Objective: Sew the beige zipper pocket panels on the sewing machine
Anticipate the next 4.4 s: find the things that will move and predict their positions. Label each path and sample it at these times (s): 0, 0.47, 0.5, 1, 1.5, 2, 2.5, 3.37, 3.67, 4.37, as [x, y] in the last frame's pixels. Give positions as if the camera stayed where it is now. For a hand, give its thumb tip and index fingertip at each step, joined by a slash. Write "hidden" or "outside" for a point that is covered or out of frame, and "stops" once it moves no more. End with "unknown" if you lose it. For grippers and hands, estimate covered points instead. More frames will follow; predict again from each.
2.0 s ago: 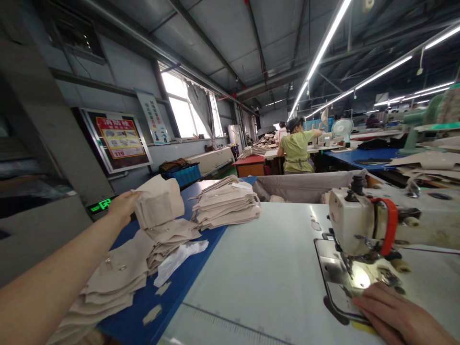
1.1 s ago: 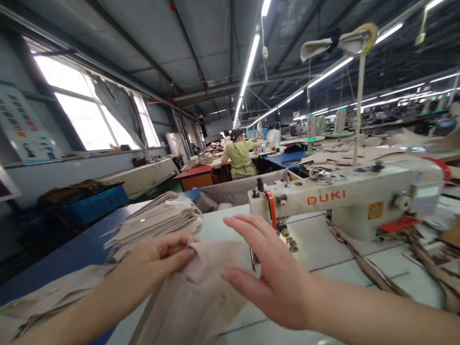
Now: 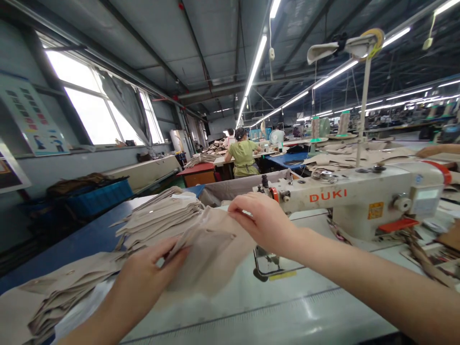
beige zipper pocket panel: [205, 251] [208, 298] [207, 296] [209, 291] [215, 282] [226, 285] [222, 288] [222, 288] [222, 288] [210, 285]
small white label: hidden hidden hidden hidden hidden hidden hidden hidden [79, 299] [256, 261]
right hand: [232, 215]/[231, 221] [266, 277]/[266, 287] [267, 278]/[266, 287] [277, 287]/[267, 288] [275, 287]/[270, 289] [277, 285]/[270, 285] [276, 289]/[271, 287] [276, 287]/[271, 288] [276, 287]/[271, 287] [274, 289]/[268, 292]

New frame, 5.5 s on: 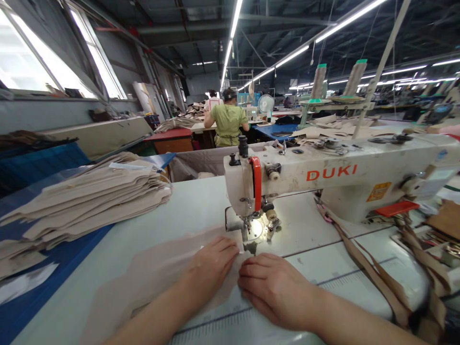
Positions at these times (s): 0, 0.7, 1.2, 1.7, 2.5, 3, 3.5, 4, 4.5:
beige zipper pocket panel: [170, 285] [170, 281] [171, 281] [168, 284] [180, 273] [186, 261] [187, 259] [186, 260] [191, 251]
small white label: [240, 254] [240, 252] [240, 251] [204, 251] [213, 242] [217, 235] [217, 234] [218, 233] [219, 226]
left hand: [233, 250]/[240, 259] [232, 251]/[241, 259] [231, 251]/[242, 256] [231, 259]/[244, 257] [240, 257]/[249, 241] [243, 250]/[251, 236] [244, 247]/[251, 235] [244, 246]/[251, 235] [242, 240]/[247, 230]
right hand: [245, 294]/[240, 294] [244, 294]/[238, 293] [243, 293]/[238, 293] [251, 283]/[247, 283] [252, 246]/[254, 250] [255, 240]/[255, 244] [256, 239]/[255, 243] [255, 242]/[256, 244] [255, 242]/[257, 246]

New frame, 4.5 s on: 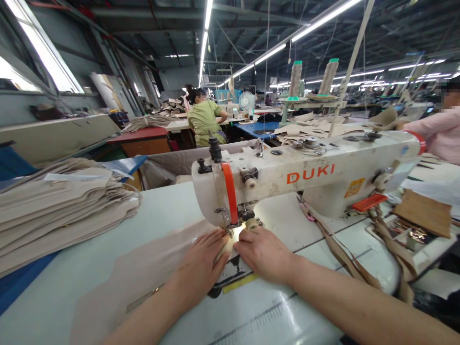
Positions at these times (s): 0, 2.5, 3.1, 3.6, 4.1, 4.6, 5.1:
beige zipper pocket panel: [162, 276] [17, 203] stops
right hand: [238, 254]/[241, 258] [237, 286]/[229, 279] [233, 287]/[226, 282] [233, 286]/[227, 279] [234, 281]/[227, 278] [234, 274]/[230, 278] [234, 265]/[234, 270]

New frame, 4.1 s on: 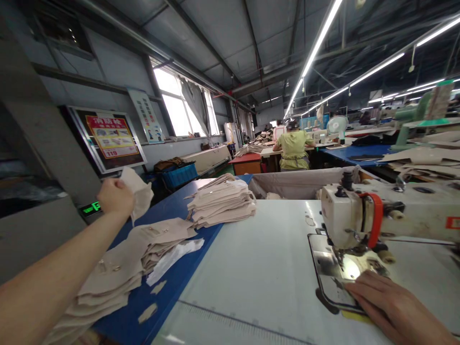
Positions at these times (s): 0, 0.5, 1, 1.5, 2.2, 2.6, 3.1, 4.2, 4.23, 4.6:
beige zipper pocket panel: [191, 246] [225, 265] [276, 294] [268, 289] [279, 297] [279, 297] [279, 297] [281, 281] [280, 280] [273, 282]
small white label: hidden hidden hidden hidden hidden [172, 258] [178, 256] [344, 276] [343, 275] [337, 286]
right hand: [357, 295]/[344, 291] [355, 290]/[347, 294] [355, 281]/[353, 288] [352, 318]/[346, 324] [355, 312]/[346, 312] [355, 312]/[347, 314] [353, 305]/[343, 307] [357, 284]/[354, 291] [357, 286]/[354, 293] [356, 317]/[352, 320]

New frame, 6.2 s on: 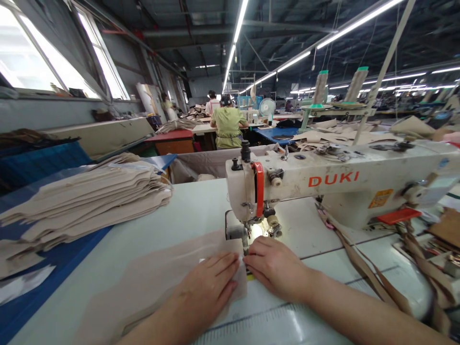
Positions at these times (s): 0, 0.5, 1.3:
beige zipper pocket panel: [165, 294] [184, 270] [185, 260]
small white label: [240, 260] [216, 240] hidden
left hand: [233, 278]/[242, 264] [244, 254]/[251, 242] [245, 248]/[251, 238]
right hand: [248, 265]/[246, 268] [255, 247]/[256, 251] [256, 247]/[256, 250]

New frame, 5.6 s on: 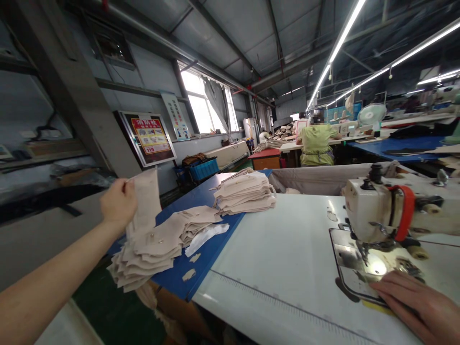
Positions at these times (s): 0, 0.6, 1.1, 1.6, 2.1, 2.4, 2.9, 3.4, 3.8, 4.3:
beige zipper pocket panel: [144, 203] [283, 283] [287, 271] [296, 267] stops
small white label: hidden hidden hidden hidden hidden hidden [203, 236] [203, 231] [306, 262] [353, 270]
left hand: [132, 182]/[133, 187] [345, 302]/[345, 320] [340, 294]/[339, 268] [325, 273]/[330, 257] unknown

